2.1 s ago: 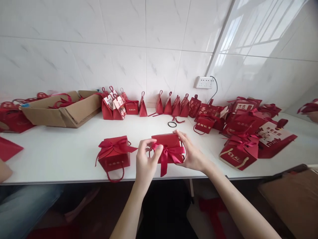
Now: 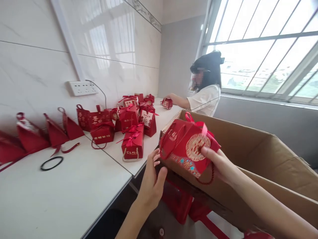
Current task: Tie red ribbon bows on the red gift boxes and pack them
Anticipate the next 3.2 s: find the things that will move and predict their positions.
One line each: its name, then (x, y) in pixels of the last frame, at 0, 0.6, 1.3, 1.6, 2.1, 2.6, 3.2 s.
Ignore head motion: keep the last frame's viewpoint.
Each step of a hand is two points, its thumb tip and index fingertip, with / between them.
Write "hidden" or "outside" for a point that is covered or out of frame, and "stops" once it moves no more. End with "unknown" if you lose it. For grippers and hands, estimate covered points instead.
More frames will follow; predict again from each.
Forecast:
red gift box with bow, red cord handle and patterned side: (189, 147) (204, 146) (211, 147) (213, 148) (216, 145) (220, 138) (224, 140)
left hand: (164, 167)/(161, 151) (198, 149)/(184, 135) (206, 152)/(195, 133) (187, 146)/(186, 133) unknown
right hand: (195, 148)/(190, 134) (212, 143)/(198, 145) (219, 145)/(205, 146) (225, 144)/(208, 146) (217, 155)/(238, 128) (219, 153)/(238, 123) (228, 149)/(229, 126)

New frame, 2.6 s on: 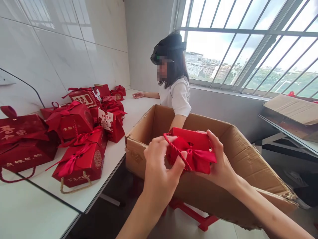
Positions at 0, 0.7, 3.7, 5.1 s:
red gift box with bow, red cord handle and patterned side: (190, 151) (195, 139) hidden hidden
left hand: (177, 153)/(175, 141) (163, 160)/(161, 151) unknown
right hand: (190, 166)/(209, 130) (199, 149)/(200, 124) unknown

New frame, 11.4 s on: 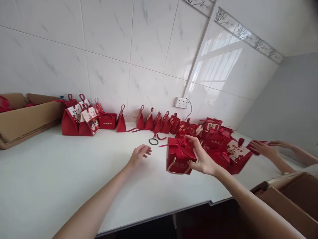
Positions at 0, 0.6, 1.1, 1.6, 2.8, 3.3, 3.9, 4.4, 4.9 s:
red gift box with bow and gold rope handle: (180, 156) (148, 143) (147, 147) (154, 140) (149, 145) (143, 145) (145, 147) stops
left hand: (147, 147)/(151, 151) (134, 143)/(138, 138) (139, 142)/(137, 145) (133, 140)/(131, 147) (146, 152)/(140, 150) (146, 152)/(135, 134) (145, 147)/(139, 135) (141, 143)/(139, 144) (138, 142)/(137, 143)
right hand: (190, 161)/(185, 136) (157, 139)/(152, 139) (155, 143)/(155, 137) (162, 137)/(164, 133) (156, 141)/(155, 139) (155, 144)/(156, 144) (157, 140)/(157, 145) stops

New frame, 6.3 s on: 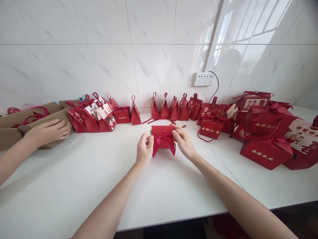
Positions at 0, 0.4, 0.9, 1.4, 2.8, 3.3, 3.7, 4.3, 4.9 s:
red gift box with bow and gold rope handle: (163, 138) (162, 138) (162, 138) (161, 140) (160, 141) (157, 139) stops
left hand: (152, 136)/(150, 143) (151, 136)/(149, 144) (151, 137)/(148, 145) (154, 134)/(150, 127) (162, 140)/(152, 131) (157, 137)/(148, 130) (156, 135)/(146, 130) (156, 136)/(146, 130) (157, 138)/(146, 130)
right hand: (173, 130)/(177, 141) (173, 129)/(176, 140) (171, 132)/(174, 138) (162, 150)/(166, 128) (167, 138)/(167, 125) (164, 145)/(170, 144) (169, 143)/(169, 151) (161, 142)/(168, 155) (166, 153)/(174, 154)

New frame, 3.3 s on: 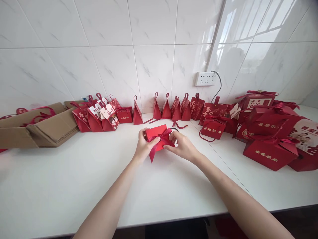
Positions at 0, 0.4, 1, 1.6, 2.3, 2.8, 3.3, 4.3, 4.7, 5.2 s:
left hand: (159, 137)/(149, 129) (157, 135)/(148, 130) (157, 136)/(148, 129) (159, 137)/(147, 130) (162, 141)/(149, 130) (162, 141)/(150, 130) (157, 137)/(146, 131) (161, 139)/(153, 128) (158, 137)/(151, 138) (154, 134)/(153, 140)
right hand: (165, 144)/(172, 144) (170, 142)/(170, 150) (163, 141)/(169, 154) (168, 152)/(175, 154) (162, 143)/(167, 149) (163, 143)/(167, 145) (166, 145)/(170, 147) (171, 134)/(172, 138) (172, 133)/(172, 136) (175, 129)/(174, 134)

